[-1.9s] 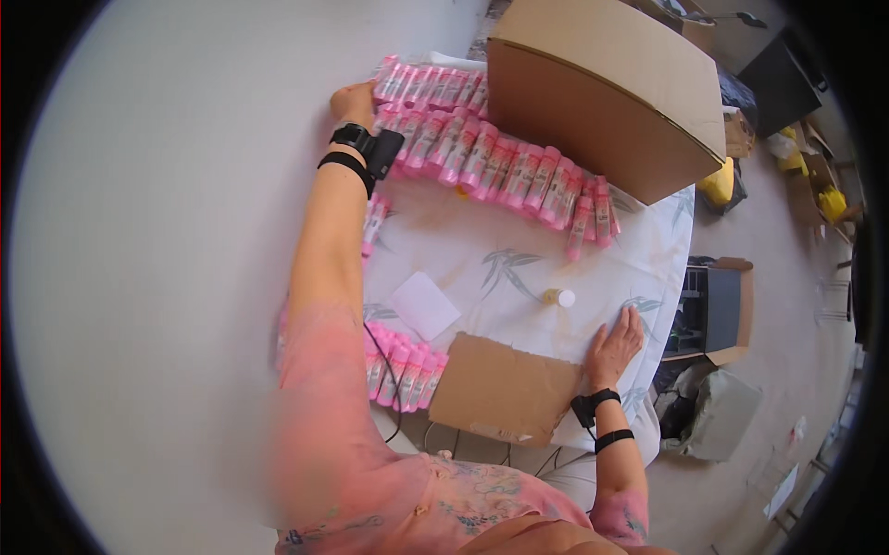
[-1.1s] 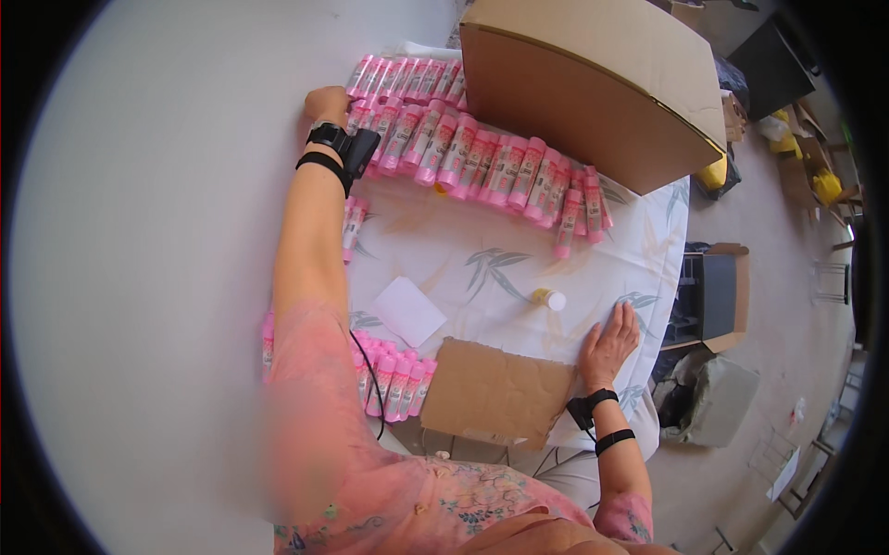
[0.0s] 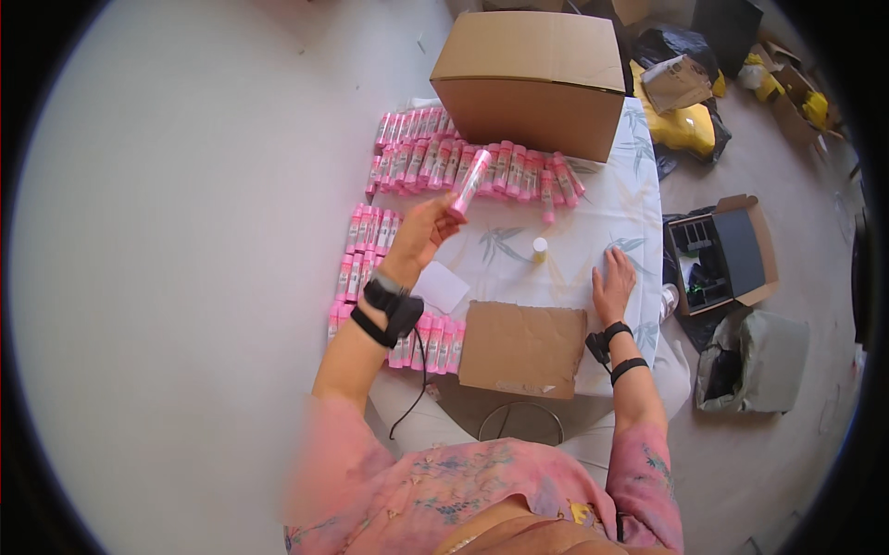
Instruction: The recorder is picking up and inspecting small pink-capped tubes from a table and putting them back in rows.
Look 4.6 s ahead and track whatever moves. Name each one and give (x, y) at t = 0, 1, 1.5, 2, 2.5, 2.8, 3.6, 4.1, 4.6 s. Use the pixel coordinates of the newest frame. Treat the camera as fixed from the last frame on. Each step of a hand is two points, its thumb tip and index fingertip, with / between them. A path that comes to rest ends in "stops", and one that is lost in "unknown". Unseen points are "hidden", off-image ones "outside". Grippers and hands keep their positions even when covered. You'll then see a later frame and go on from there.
pink-capped tube: (471, 182) (540, 293) (541, 290) (542, 290) (540, 285) (535, 280) (521, 257) (502, 237) (387, 125)
left hand: (446, 197)/(456, 203) (509, 325)/(503, 302) (506, 326)/(497, 299) (506, 322)/(497, 296) (497, 317)/(493, 297) (500, 308)/(490, 285) (494, 285)/(487, 262) (473, 265)/(466, 243) (374, 135)/(369, 136)
right hand: (598, 271)/(611, 250) (568, 274)/(550, 251) (568, 279)/(555, 248) (580, 273)/(561, 243) (586, 269)/(560, 242) (581, 264)/(558, 244) (574, 247)/(548, 245) (577, 240)/(566, 225) (597, 279)/(610, 253)

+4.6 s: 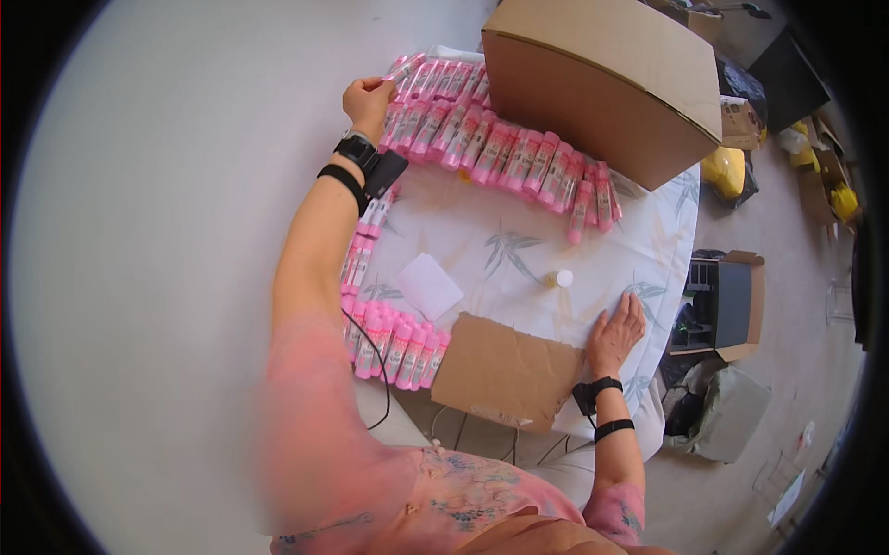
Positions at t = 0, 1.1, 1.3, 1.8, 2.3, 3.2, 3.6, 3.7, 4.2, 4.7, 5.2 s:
pink-capped tube: (404, 71) (408, 67) (376, 67) (393, 69) stops
pink-capped tube: hidden hidden hidden hidden hidden (462, 128) (550, 273) (544, 331) (543, 440) (503, 455) (499, 445)
left hand: (386, 80)/(378, 80) (411, 78)/(412, 76) (401, 75)/(393, 82) (399, 78)/(391, 84) (426, 145)/(412, 131) (406, 149)/(422, 154) (468, 290)/(488, 277) (480, 350)/(494, 325) (457, 457)/(488, 431) (441, 471)/(448, 447) (440, 455)/(436, 445)

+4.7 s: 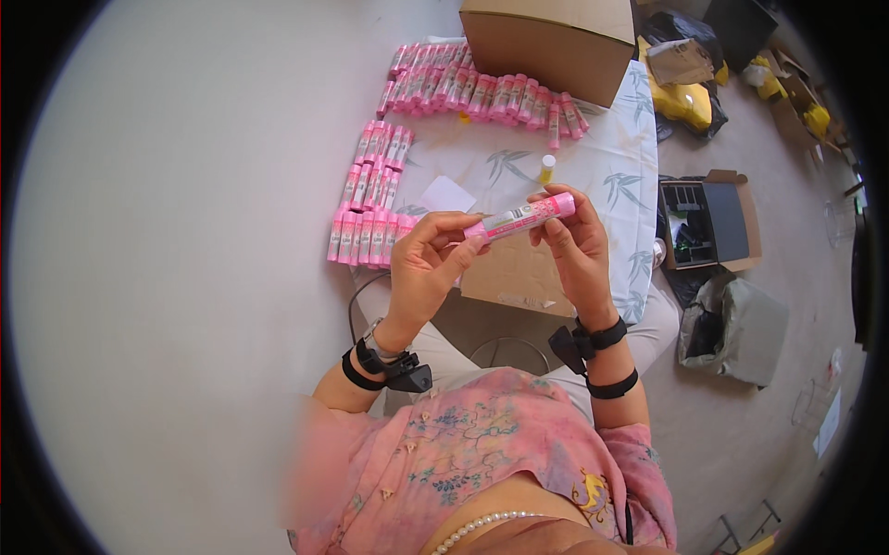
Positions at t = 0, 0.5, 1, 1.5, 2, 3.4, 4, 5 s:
pink-capped tube: (520, 219) (516, 217) (521, 201) (521, 188) (516, 170) (395, 56) (406, 60) (406, 45)
pink-capped tube: hidden hidden hidden hidden hidden (448, 92) (448, 92) (434, 69)
left hand: (476, 240)/(477, 217) (473, 250)/(468, 223) (478, 232)/(468, 197) (485, 217)/(476, 189) (486, 190)/(481, 175) (409, 65)/(400, 70) (398, 69)/(398, 73) (429, 68)/(435, 71)
right hand: (550, 220)/(548, 187) (546, 220)/(543, 182) (551, 213)/(550, 173) (549, 205)/(548, 172) (542, 190)/(542, 162) (594, 212)/(605, 189) (597, 214)/(608, 191) unknown

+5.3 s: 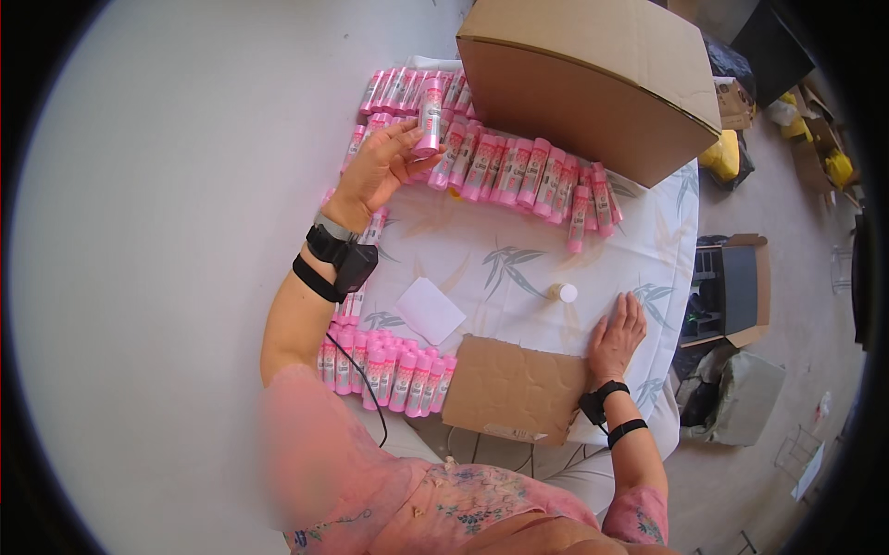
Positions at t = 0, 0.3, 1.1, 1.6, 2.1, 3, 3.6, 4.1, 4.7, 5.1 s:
pink-capped tube: (429, 117) (435, 117) (414, 95) (422, 95) (475, 146) (478, 210) (501, 473) (533, 472) (539, 475) (532, 474)
left hand: (417, 130)/(429, 124) (430, 148)/(432, 120) (400, 125)/(389, 114) (397, 129)/(388, 116) (431, 185)/(432, 181) (427, 258)/(424, 275) (447, 517)/(450, 520) (502, 506)/(511, 487) (531, 486)/(533, 474) (529, 481)/(527, 471)

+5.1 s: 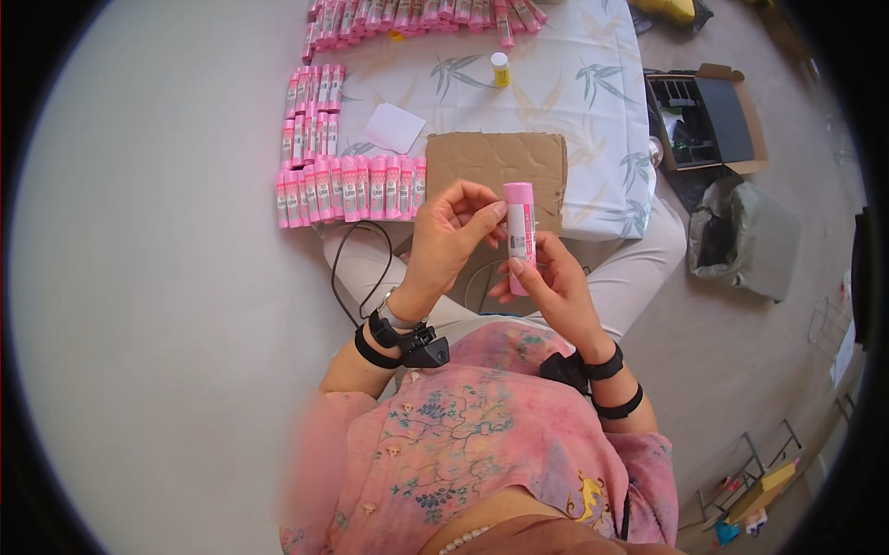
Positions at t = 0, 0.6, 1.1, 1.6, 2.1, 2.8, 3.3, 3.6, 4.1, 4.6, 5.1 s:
pink-capped tube: (520, 237) (506, 237) (472, 195) (442, 139) outside outside hidden hidden hidden hidden hidden
left hand: (500, 207)/(497, 201) (486, 197)/(487, 174) (437, 196)/(439, 183) (406, 162)/(405, 133) (310, 11)/(312, 14) outside/(331, 3) (348, 2)/(342, 3) (367, 16)/(354, 17) (342, 4)/(356, 5) (356, 14)/(376, 9) (370, 23)/(379, 13)
right hand: (515, 263)/(511, 245) (519, 250)/(496, 244) (510, 187)/(491, 182) (491, 112)/(464, 127) (569, 112)/(578, 87) (581, 118)/(588, 90) (577, 117)/(584, 89) stops

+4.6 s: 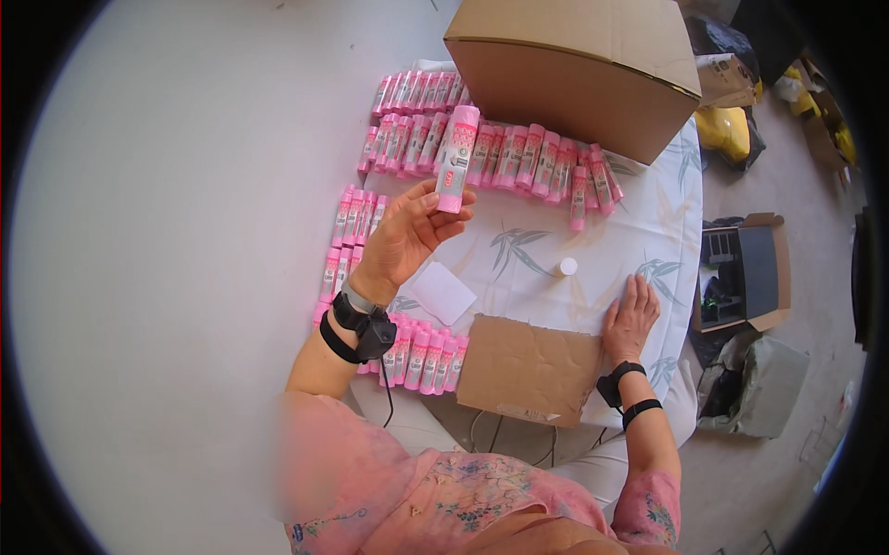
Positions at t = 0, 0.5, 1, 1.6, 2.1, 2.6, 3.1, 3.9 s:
pink-capped tube: (457, 158) (472, 166) (469, 171) (454, 164) (454, 163) (454, 159) (401, 72) (426, 81)
left hand: (431, 194)/(453, 179) (445, 210)/(455, 184) (452, 213)/(435, 185) (437, 212)/(436, 205) (438, 213)/(426, 201) (433, 207)/(424, 198) (403, 79)/(392, 79) (422, 96)/(428, 91)

